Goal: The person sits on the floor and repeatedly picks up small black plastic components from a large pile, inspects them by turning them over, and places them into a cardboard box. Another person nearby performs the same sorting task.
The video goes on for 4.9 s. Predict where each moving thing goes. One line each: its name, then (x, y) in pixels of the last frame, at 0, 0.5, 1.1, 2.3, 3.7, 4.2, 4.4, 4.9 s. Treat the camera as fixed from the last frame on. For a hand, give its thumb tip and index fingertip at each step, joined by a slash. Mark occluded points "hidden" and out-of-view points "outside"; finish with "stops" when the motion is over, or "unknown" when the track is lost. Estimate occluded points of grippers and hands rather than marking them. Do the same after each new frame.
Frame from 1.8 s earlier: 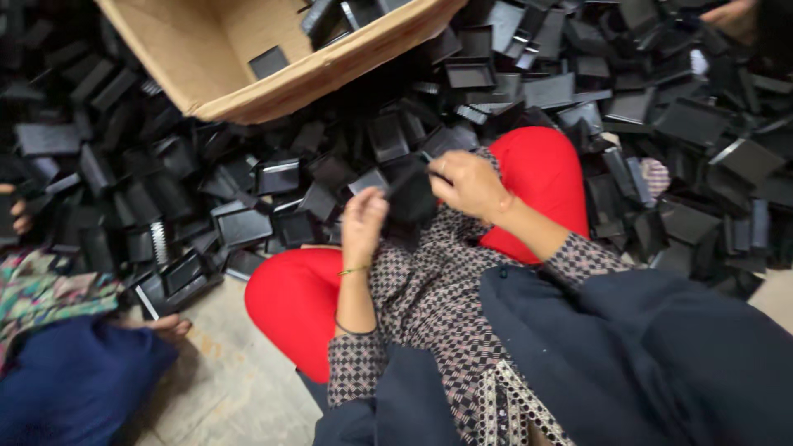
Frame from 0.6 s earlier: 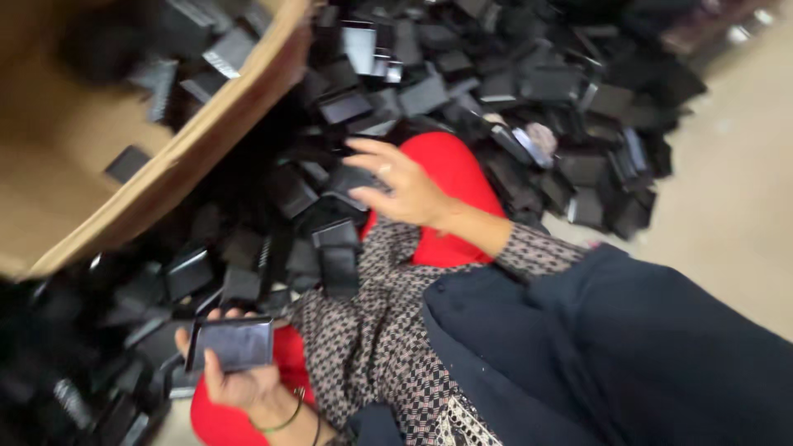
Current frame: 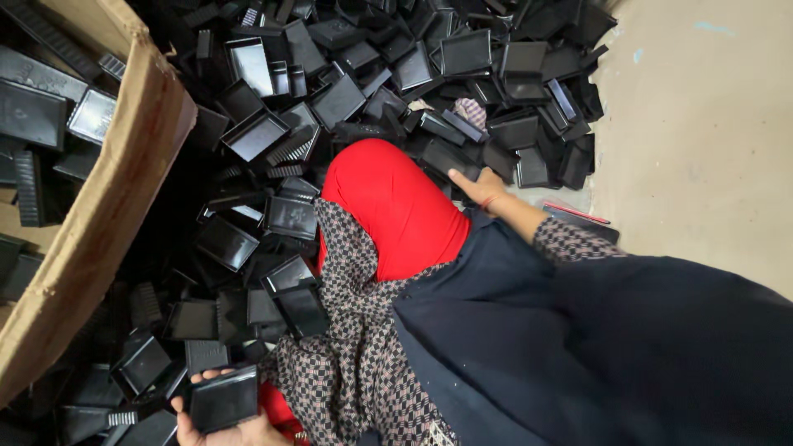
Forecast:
black plastic tray: (224, 399) (228, 376) (223, 380) hidden (232, 379) (237, 372) (241, 368) (247, 364)
checkered cloth: (471, 113) (471, 113) (471, 113) (598, 197) (598, 186) stops
left hand: (180, 411)/(188, 395) (184, 378)/(208, 359) (158, 364)/(186, 346) unknown
right hand: (449, 169)/(469, 186) (362, 141)/(356, 124) (376, 130)/(376, 127) (608, 177)/(609, 174) (429, 185)/(455, 159) (427, 167)/(436, 162) (444, 146)/(444, 142) (434, 119)/(437, 101)

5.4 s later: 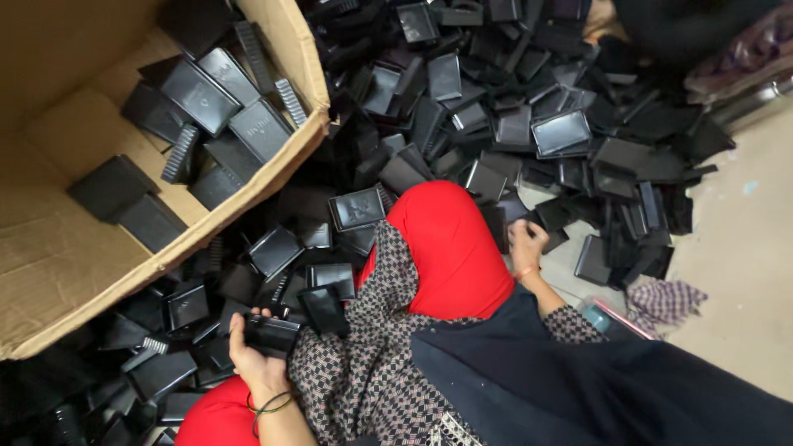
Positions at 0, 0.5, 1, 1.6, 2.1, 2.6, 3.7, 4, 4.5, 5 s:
black plastic tray: (269, 336) (275, 330) (280, 323) (276, 318) (290, 325) (297, 326) (288, 317) (321, 321) (316, 323) (304, 325)
black plastic lid: hidden hidden hidden hidden hidden hidden (330, 195) (325, 232) (322, 307) (321, 319)
left hand: (236, 319)/(240, 315) (244, 313)/(244, 309) (248, 306)/(250, 299) (235, 286)/(242, 273) (260, 307)/(263, 297) (267, 305)/(268, 296) (274, 299)/(262, 293) (295, 290)/(301, 282) (272, 319)/(287, 290) (301, 316)/(278, 291)
right hand: (520, 212)/(517, 211) (480, 162)/(456, 167) (457, 138)/(450, 143) (320, 219)/(324, 198) (510, 194)/(513, 212) (457, 220)/(455, 215) (364, 228)/(341, 201) (332, 249)/(328, 221) (336, 334)/(316, 292) (343, 350)/(319, 313)

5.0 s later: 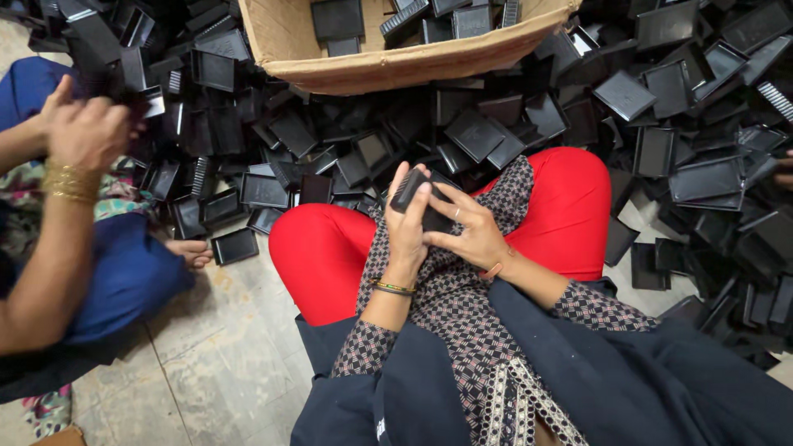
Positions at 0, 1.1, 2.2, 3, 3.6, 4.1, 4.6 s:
black plastic tray: (414, 198) (425, 191) (417, 198) (417, 223) hidden hidden hidden
black plastic lid: (429, 202) (428, 188) (427, 193) (419, 218) hidden hidden hidden
black plastic tray: hidden hidden hidden (436, 192) (436, 191) (401, 209) (410, 210)
left hand: (418, 188)/(407, 164) (394, 187)/(404, 166) (380, 179)/(405, 161) (371, 192)/(392, 203) (354, 175)/(380, 176) (385, 181)/(385, 168) (400, 177)/(414, 173)
right hand: (432, 236)/(432, 194) (447, 187)/(439, 181) (429, 207)/(437, 178) (429, 239)/(437, 216) (430, 211)/(438, 199) (457, 175)/(467, 154) (423, 226)/(429, 194)

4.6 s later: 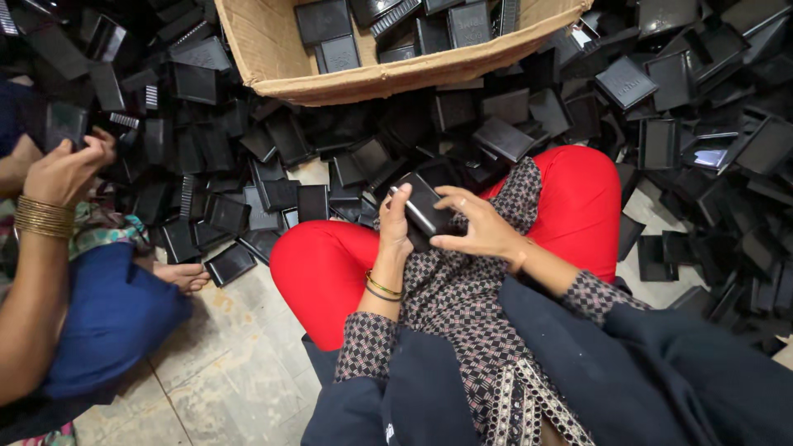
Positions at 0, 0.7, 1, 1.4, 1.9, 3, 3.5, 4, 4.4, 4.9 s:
black plastic tray: (416, 218) (413, 215) (422, 211) (409, 213) (417, 194) (398, 216) (413, 215) (413, 208) (403, 219) outside
black plastic lid: (425, 204) (424, 205) (428, 205) (414, 208) (418, 187) hidden hidden hidden hidden hidden
black plastic lid: hidden hidden hidden hidden hidden (452, 182) (428, 191) (420, 202) (406, 215) outside
left hand: (405, 185)/(418, 179) (366, 193)/(400, 172) (399, 189)/(406, 170) (411, 200)/(402, 165) (426, 195)/(422, 190) (397, 196)/(383, 179) (419, 188)/(422, 185) (367, 179)/(398, 163) (353, 190)/(388, 200) (337, 185)/(361, 174)
right hand: (435, 237)/(439, 205) (428, 229)/(429, 193) (423, 232)/(423, 194) (438, 215)/(428, 212) (439, 195)/(434, 184) (457, 167)/(456, 155) (437, 215)/(445, 173) (429, 229)/(426, 197) (427, 249)/(427, 212) (465, 91)/(491, 51)

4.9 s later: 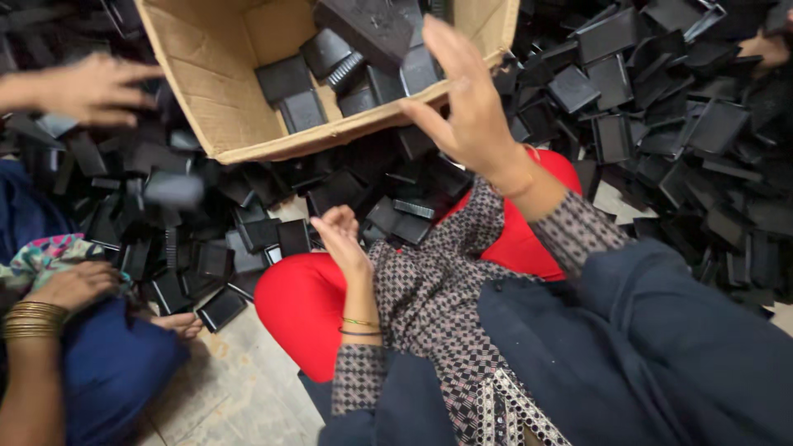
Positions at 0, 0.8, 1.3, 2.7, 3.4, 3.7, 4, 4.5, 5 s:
black plastic tray: hidden (404, 255) (401, 248) (378, 231) hidden hidden hidden hidden hidden
black plastic lid: hidden (415, 239) (415, 187) (381, 225) (417, 190) hidden hidden hidden hidden
black plastic tray: hidden hidden hidden hidden (406, 223) (379, 228) (360, 237) (393, 242) (384, 226)
black plastic lid: hidden hidden hidden hidden hidden hidden hidden (395, 207) (385, 220)
left hand: (313, 220)/(337, 205) (385, 218)/(405, 196) (387, 212)/(397, 213) (362, 220)/(362, 193) (352, 202)/(368, 195) (358, 217)/(356, 190) (335, 211)/(332, 204) (380, 204)/(386, 205) (374, 210)/(365, 193)
right hand: (409, 120)/(423, 83) (417, 229)/(416, 214) (430, 191)/(438, 179) (399, 223)/(397, 212) (425, 202)/(431, 193) (386, 207)/(385, 208) (377, 170)/(370, 158) (396, 230)/(401, 188) (393, 246)/(390, 209)

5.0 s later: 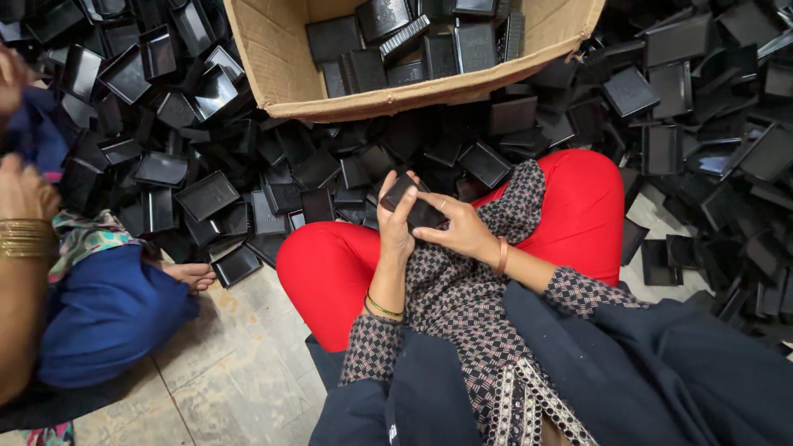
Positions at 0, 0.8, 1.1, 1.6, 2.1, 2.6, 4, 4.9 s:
black plastic tray: hidden (413, 197) (411, 214) (408, 235) (417, 229) (411, 210) (399, 56) (399, 56)
black plastic lid: hidden hidden hidden hidden (429, 198) (414, 204) (400, 52) (400, 52)
black plastic tray: hidden hidden hidden hidden hidden hidden (378, 218) (416, 212)
left hand: (405, 190)/(397, 171) (344, 189)/(358, 181) (394, 187)/(390, 176) (391, 196)/(399, 192) (381, 192)/(407, 179) (415, 193)/(394, 162) (360, 197)/(354, 186) (367, 186)/(399, 167)
right hand: (421, 229)/(423, 191) (413, 190)/(424, 177) (415, 194)/(421, 194) (402, 155)/(407, 142) (432, 225)/(435, 186) (427, 230)/(425, 192) (396, 170)/(394, 160) (434, 231)/(434, 199)

